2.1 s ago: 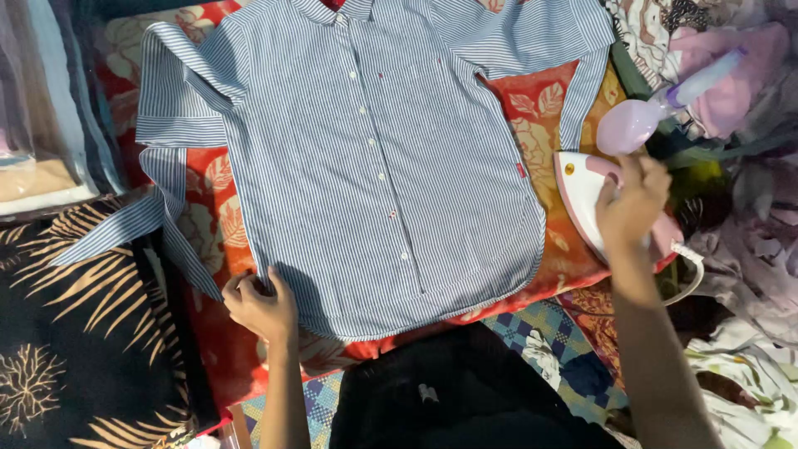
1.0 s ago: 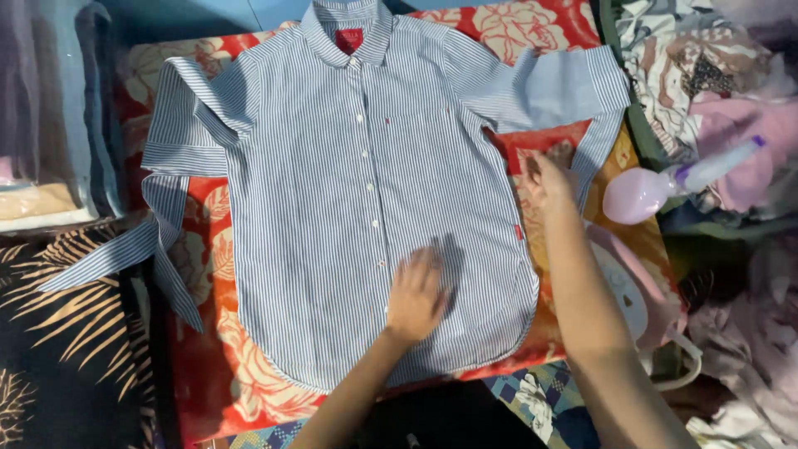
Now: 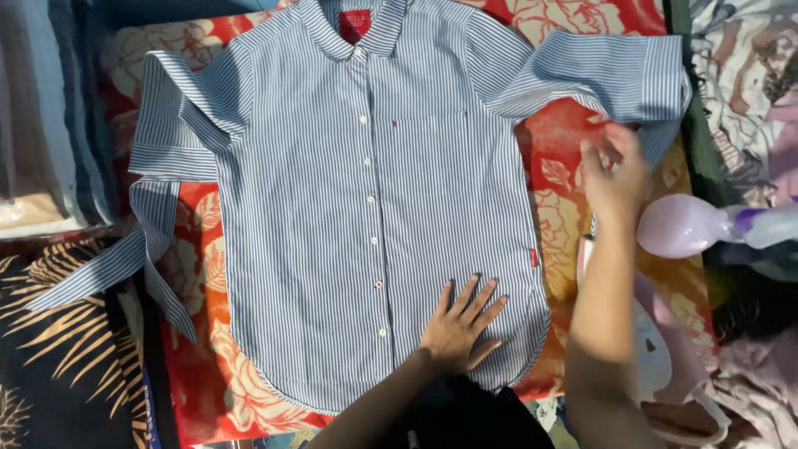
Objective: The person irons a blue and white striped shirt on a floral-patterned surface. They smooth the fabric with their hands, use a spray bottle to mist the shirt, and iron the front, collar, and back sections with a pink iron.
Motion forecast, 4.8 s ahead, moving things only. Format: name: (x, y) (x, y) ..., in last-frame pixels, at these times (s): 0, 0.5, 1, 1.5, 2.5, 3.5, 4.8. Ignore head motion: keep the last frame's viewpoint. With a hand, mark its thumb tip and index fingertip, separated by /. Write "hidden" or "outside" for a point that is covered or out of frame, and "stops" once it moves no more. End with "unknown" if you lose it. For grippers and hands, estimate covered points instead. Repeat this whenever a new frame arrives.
pink and white iron: (648, 337) (578, 266) (468, 204) (476, 223) (478, 269) (418, 184) (502, 230)
left hand: (503, 345)/(506, 296) (499, 381)/(503, 325) (488, 369)/(494, 325) (373, 323)/(336, 277) (361, 314)/(335, 277) (353, 272)/(318, 230) (354, 266)/(320, 227)
right hand: (589, 144)/(608, 127) (552, 245)/(565, 215) (410, 202)/(414, 187) (417, 237)/(421, 218) (421, 285)/(424, 264) (394, 146)/(388, 120) (490, 195)/(483, 167)

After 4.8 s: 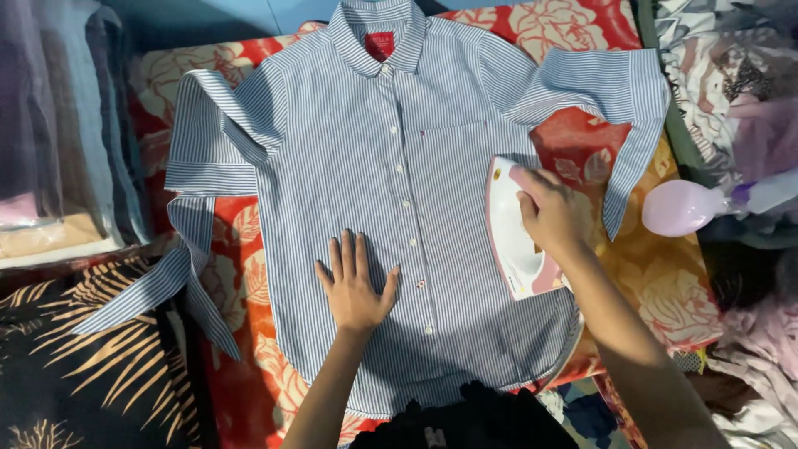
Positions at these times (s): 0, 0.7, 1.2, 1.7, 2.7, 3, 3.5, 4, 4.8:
pink and white iron: (526, 229) (527, 203) (514, 213) (481, 192) (323, 251) (338, 269) (332, 297) (326, 352) (343, 325)
left hand: (398, 271)/(362, 236) (398, 270)/(362, 235) (397, 269)/(361, 234) (395, 270)/(359, 236) (316, 342)/(285, 317) (310, 349)/(281, 324) (285, 357)/(263, 334) (265, 356)/(252, 334) (270, 359)/(254, 333)
right hand: (521, 196)/(514, 170) (532, 160)/(529, 143) (512, 177)/(523, 150) (463, 152)/(464, 129) (286, 228)/(303, 205) (299, 238)/(338, 244) (298, 262)/(344, 277) (301, 347)/(332, 339) (326, 303)/(361, 262)

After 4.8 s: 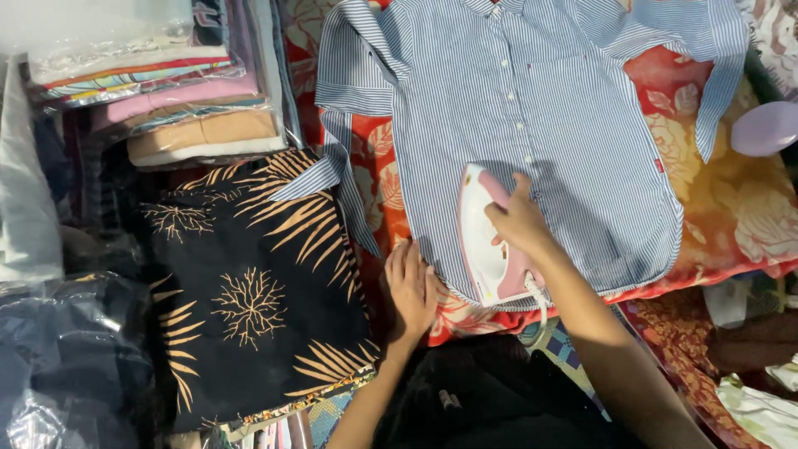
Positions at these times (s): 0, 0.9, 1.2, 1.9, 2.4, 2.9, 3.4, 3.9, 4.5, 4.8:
pink and white iron: (497, 237) (528, 197) (519, 232) (532, 227) (542, 250) (526, 269) (561, 269) (629, 267) (589, 277) (666, 266)
left hand: (431, 267)/(417, 242) (437, 264)/(423, 241) (426, 269)/(424, 242) (409, 262)/(429, 243) (410, 267)/(433, 242) (407, 267)/(432, 243) (404, 265)/(430, 244) (406, 267)/(428, 245) (407, 268)/(429, 246) (419, 273)/(430, 248)
right hand: (487, 212)/(513, 180) (502, 181)/(510, 142) (489, 220)/(507, 179) (526, 188)/(556, 170) (534, 218)/(566, 205) (524, 237)/(550, 219) (523, 263)/(502, 227) (579, 295)/(572, 281) (509, 317)/(509, 307) (598, 300)/(594, 292)

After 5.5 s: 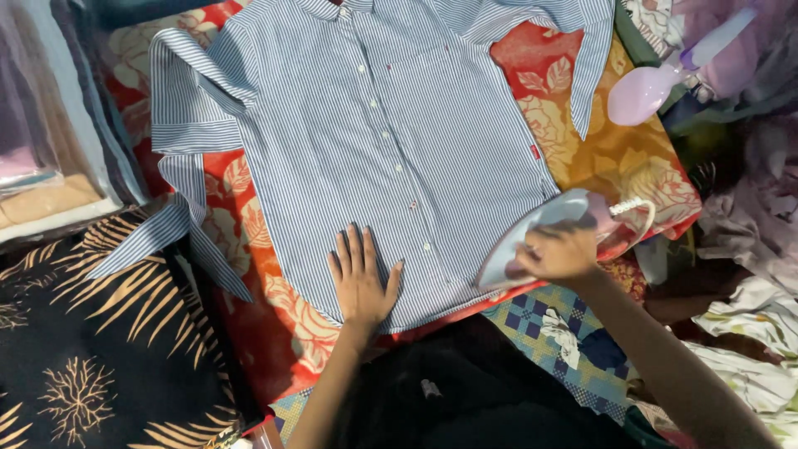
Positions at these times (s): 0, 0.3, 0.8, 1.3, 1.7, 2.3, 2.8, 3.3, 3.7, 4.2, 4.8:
blue and white striped shirt: (388, 138) (388, 138) (388, 138) (388, 138) (395, 139) (411, 177) (397, 201) (391, 208) (385, 207) stops
pink and white iron: (549, 237) (546, 216) (523, 204) (615, 158) (619, 144) (619, 144) (619, 144) (619, 144) (623, 188) (373, 272) (344, 280)
left hand: (402, 265)/(366, 229) (406, 266)/(370, 229) (407, 266)/(370, 230) (391, 264)/(359, 237) (332, 274)/(304, 294) (299, 310)/(256, 305) (322, 380)/(327, 367) (328, 374)/(326, 399) (342, 328)/(287, 312) (267, 227)/(270, 223) (248, 191)/(259, 184)
right hand: (515, 248)/(536, 252) (522, 192)/(543, 200) (486, 238)/(505, 223) (589, 107)/(613, 112) (554, 211)/(572, 209) (633, 186)/(646, 196) (577, 290)/(596, 280) (626, 159)/(660, 121) (610, 150)/(634, 172) (360, 260)/(354, 225) (322, 269)/(318, 234)

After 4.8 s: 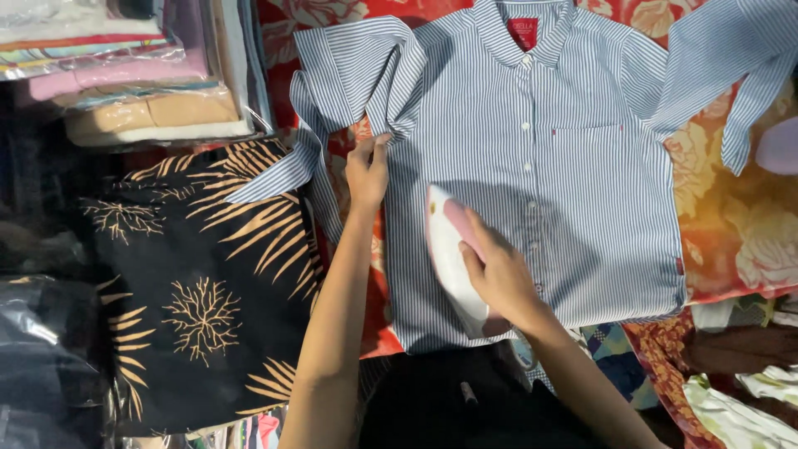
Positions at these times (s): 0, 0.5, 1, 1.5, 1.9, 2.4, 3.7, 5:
pink and white iron: (469, 263) (437, 217) (443, 241) (451, 247) (467, 246) (435, 230) (469, 233) (446, 277)
left hand: (382, 139)/(390, 134) (365, 136)/(375, 142) (416, 292)/(394, 281) (414, 307)/(400, 303) (412, 307)/(401, 302) (406, 310)/(391, 312) (398, 203)/(401, 171) (392, 204)/(393, 171)
right hand: (457, 248)/(463, 211) (428, 192)/(435, 157) (431, 232)/(419, 188) (437, 238)/(427, 201) (451, 231)/(457, 194) (424, 211)/(428, 169) (492, 206)/(531, 188) (446, 254)/(477, 216)

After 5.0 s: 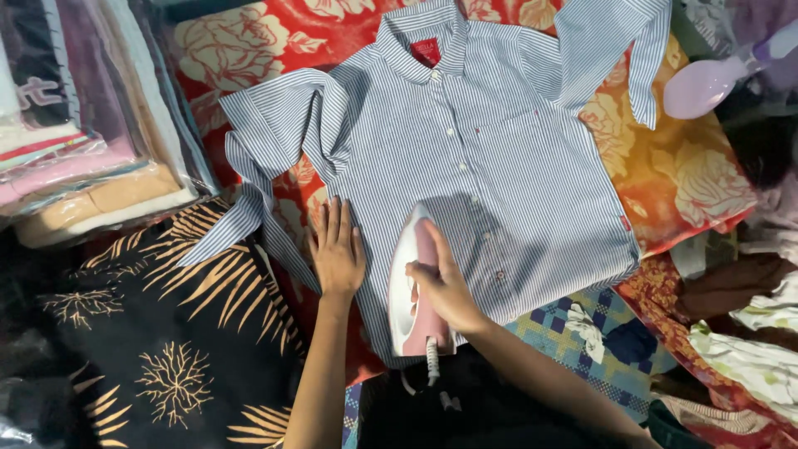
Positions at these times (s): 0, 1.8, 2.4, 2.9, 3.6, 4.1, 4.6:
pink and white iron: (420, 284) (674, 58) (389, 161) (388, 169) (390, 171) (428, 217) (443, 153)
left hand: (355, 231)/(347, 201) (382, 339)/(369, 339) (433, 268)/(380, 262) (433, 269)/(376, 269) (429, 284)/(376, 279) (383, 287)/(348, 288) (378, 140)/(370, 111)
right hand: (411, 263)/(431, 220) (651, 82)/(655, 3) (376, 189)/(362, 176) (366, 195)/(366, 175) (365, 186)/(378, 168) (421, 208)/(402, 169) (431, 133)/(434, 101)

